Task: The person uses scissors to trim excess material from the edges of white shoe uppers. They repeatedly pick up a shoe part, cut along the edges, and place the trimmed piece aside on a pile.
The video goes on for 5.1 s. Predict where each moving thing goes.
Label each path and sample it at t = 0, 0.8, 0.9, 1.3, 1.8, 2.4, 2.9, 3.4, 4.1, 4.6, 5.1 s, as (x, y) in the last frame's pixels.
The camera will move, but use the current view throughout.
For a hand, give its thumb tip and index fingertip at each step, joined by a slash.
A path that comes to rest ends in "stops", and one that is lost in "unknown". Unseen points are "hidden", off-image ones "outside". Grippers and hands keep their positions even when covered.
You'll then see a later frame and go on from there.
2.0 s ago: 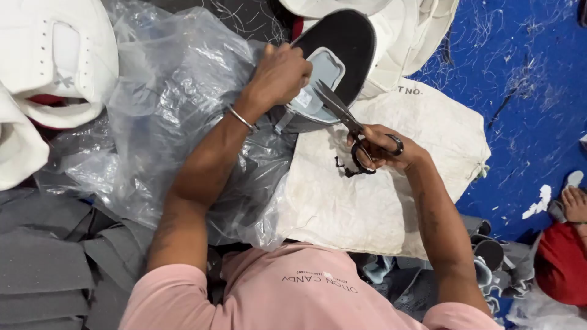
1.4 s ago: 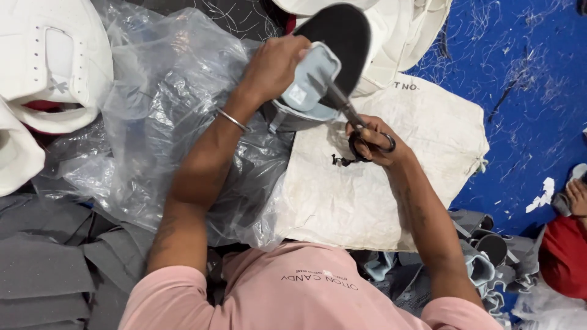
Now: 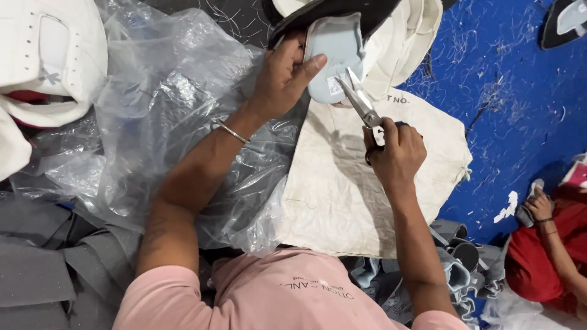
black-handled scissors: (369, 116) (389, 110) (388, 108) (387, 108) (380, 111) (366, 123) (364, 123) (379, 129) (426, 101) (436, 80) (428, 81)
grey shoe upper with light blue tongue: (334, 41) (338, 45) (338, 47) (337, 50) (340, 51) (344, 65) (342, 65) (343, 59) (345, 59) (383, 70) (370, 35)
left hand: (322, 58)/(318, 44) (322, 58)/(310, 62) (323, 59)/(323, 54) (324, 57)/(329, 51) (322, 53)/(329, 54) (328, 60)/(324, 73) (326, 59)/(324, 72) (326, 54)/(328, 61) (327, 60)/(333, 64) (352, 89)/(353, 50) (331, 22)/(334, 19)
right hand: (367, 126)/(383, 120) (394, 118)/(409, 112) (393, 115)/(410, 109) (395, 114)/(410, 103) (376, 124)/(387, 118) (367, 133)/(382, 118) (377, 131)/(381, 117) (367, 142)/(389, 134) (378, 107)/(402, 101) (399, 91)/(402, 78) (406, 91)/(399, 80)

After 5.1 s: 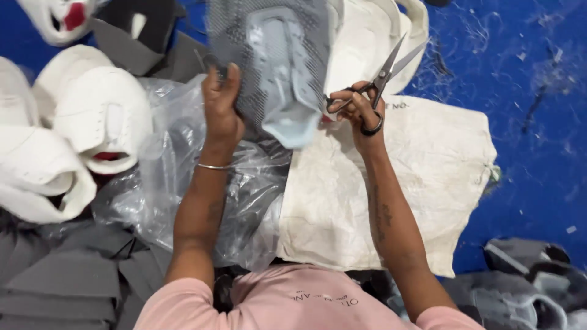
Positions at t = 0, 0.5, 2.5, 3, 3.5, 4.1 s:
black-handled scissors: (381, 80) (380, 78) (367, 74) (371, 64) (382, 67) (381, 68)
grey shoe upper with light blue tongue: (271, 64) (284, 207) hidden hidden hidden hidden
white shoe upper with red heel: (261, 52) (261, 52) (261, 52) (261, 52) (261, 52) outside
left hand: (226, 67)/(232, 64) (304, 186)/(304, 184) unknown
right hand: (356, 96)/(354, 88) (367, 80)/(356, 74) (372, 64)/(363, 68) (368, 58)/(361, 60) (372, 58)/(363, 66) (375, 53)/(363, 62)

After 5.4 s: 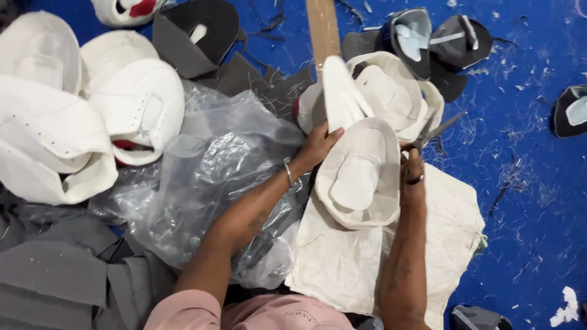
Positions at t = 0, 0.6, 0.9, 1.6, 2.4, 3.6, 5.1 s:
black-handled scissors: (418, 144) (426, 153) (397, 189) (400, 190) (345, 166) (357, 181) (381, 198)
white shoe upper with red heel: (358, 174) (363, 180) (345, 185) (444, 163) (344, 126) (314, 96) (327, 158)
white shoe upper with perforated toe: (343, 93) (356, 99) (361, 107) (374, 122) hidden (362, 116) (362, 116)
left hand: (343, 130)/(346, 124) (347, 128)/(341, 132) (351, 142)/(352, 139) (354, 164)/(360, 142) (340, 137)/(339, 126) (295, 103)/(299, 97) (278, 128)/(281, 140)
right hand: (408, 147)/(396, 146) (397, 170)/(396, 156) (374, 203)/(378, 192) (426, 202)/(413, 191) (331, 191)/(340, 174) (375, 191)/(350, 190) (382, 214)/(363, 204)

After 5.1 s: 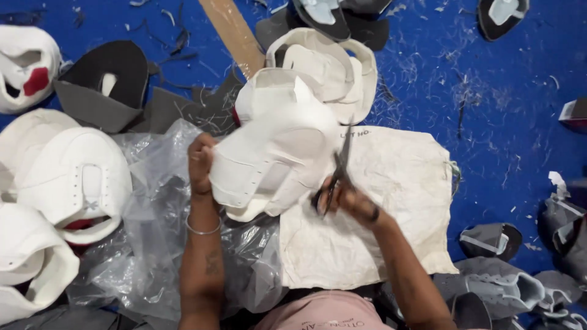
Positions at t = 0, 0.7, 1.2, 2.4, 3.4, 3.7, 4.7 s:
black-handled scissors: (340, 171) (339, 164) (382, 162) (341, 163) (373, 167) (342, 169) (339, 180)
white shoe upper with red heel: (271, 158) (256, 181) (304, 192) (261, 125) (313, 141) (344, 136) (330, 144)
left hand: (206, 150)/(216, 158) (196, 153)/(210, 163) (244, 132)/(239, 116) (239, 140)/(237, 136) (293, 162)/(295, 167) (330, 195)/(322, 200) (307, 151)/(304, 152)
right hand: (346, 189)/(327, 184) (332, 190)/(323, 165) (363, 187)/(363, 168) (336, 190)/(322, 176) (352, 180)/(355, 176) (335, 190)/(337, 171) (341, 188)/(331, 184)

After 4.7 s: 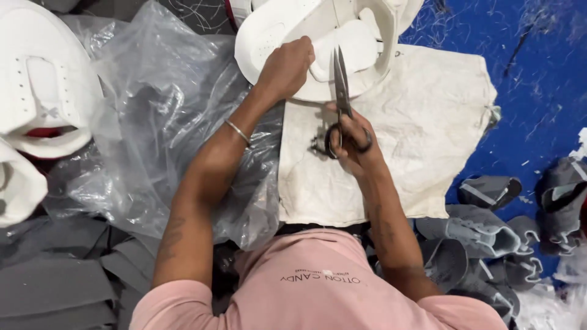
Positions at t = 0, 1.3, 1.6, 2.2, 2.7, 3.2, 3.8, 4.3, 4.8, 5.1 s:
black-handled scissors: (343, 105) (339, 112) (350, 119) (339, 115) (371, 127) (365, 131) (363, 131) (374, 120) (380, 123) (396, 121)
white shoe upper with red heel: (344, 50) (343, 52) (348, 53) (351, 55) (349, 53) (348, 54) (348, 57) (355, 59) (357, 53) (370, 31)
left hand: (311, 55)/(307, 55) (315, 48)/(311, 54) (333, 74)/(334, 69) (338, 57)/(330, 60) (344, 88)/(340, 82) (344, 75)/(335, 78) (343, 73)/(335, 76) (323, 52)/(321, 54) (336, 100)/(344, 64) (333, 64)/(338, 43)
right hand: (343, 117)/(331, 108) (338, 125)/(321, 126) (355, 132)/(337, 137) (354, 127)/(329, 131) (387, 138)/(359, 142) (380, 140)/(351, 143) (373, 140)/(347, 142) (368, 129)/(359, 131) (375, 135)/(364, 135) (380, 145)/(374, 136)

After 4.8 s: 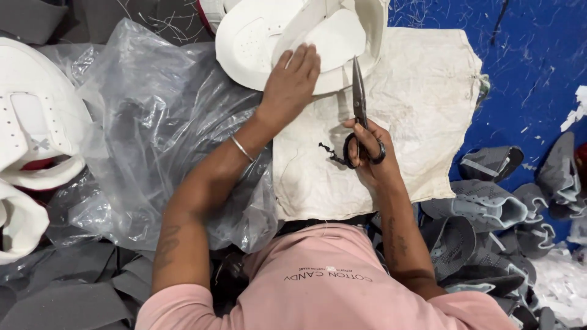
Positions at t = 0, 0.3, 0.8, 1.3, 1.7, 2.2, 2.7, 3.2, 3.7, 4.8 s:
black-handled scissors: (360, 112) (376, 108) (370, 106) (331, 115) (329, 115) (324, 113) (317, 106) (317, 101) (331, 100) (340, 90)
white shoe upper with red heel: (330, 44) (340, 20) (317, 43) (299, 46) (301, 48) (301, 50) (300, 49) (298, 49) stops
left hand: (315, 93)/(319, 56) (308, 57)/(310, 36) (280, 35)/(277, 20) (301, 72)/(298, 50) (295, 51)/(288, 50) (297, 62)/(290, 60) (280, 50)/(278, 46) (282, 46)/(273, 46) (220, 8)/outside (11, 29)/(4, 20)
right hand: (357, 124)/(346, 126) (363, 133)/(356, 125) (355, 128)/(357, 116) (340, 128)/(320, 134) (343, 123)/(320, 129) (337, 121)/(314, 126) (331, 115)/(308, 122) (332, 110)/(309, 117) (331, 122)/(317, 121) (329, 100)/(326, 94)

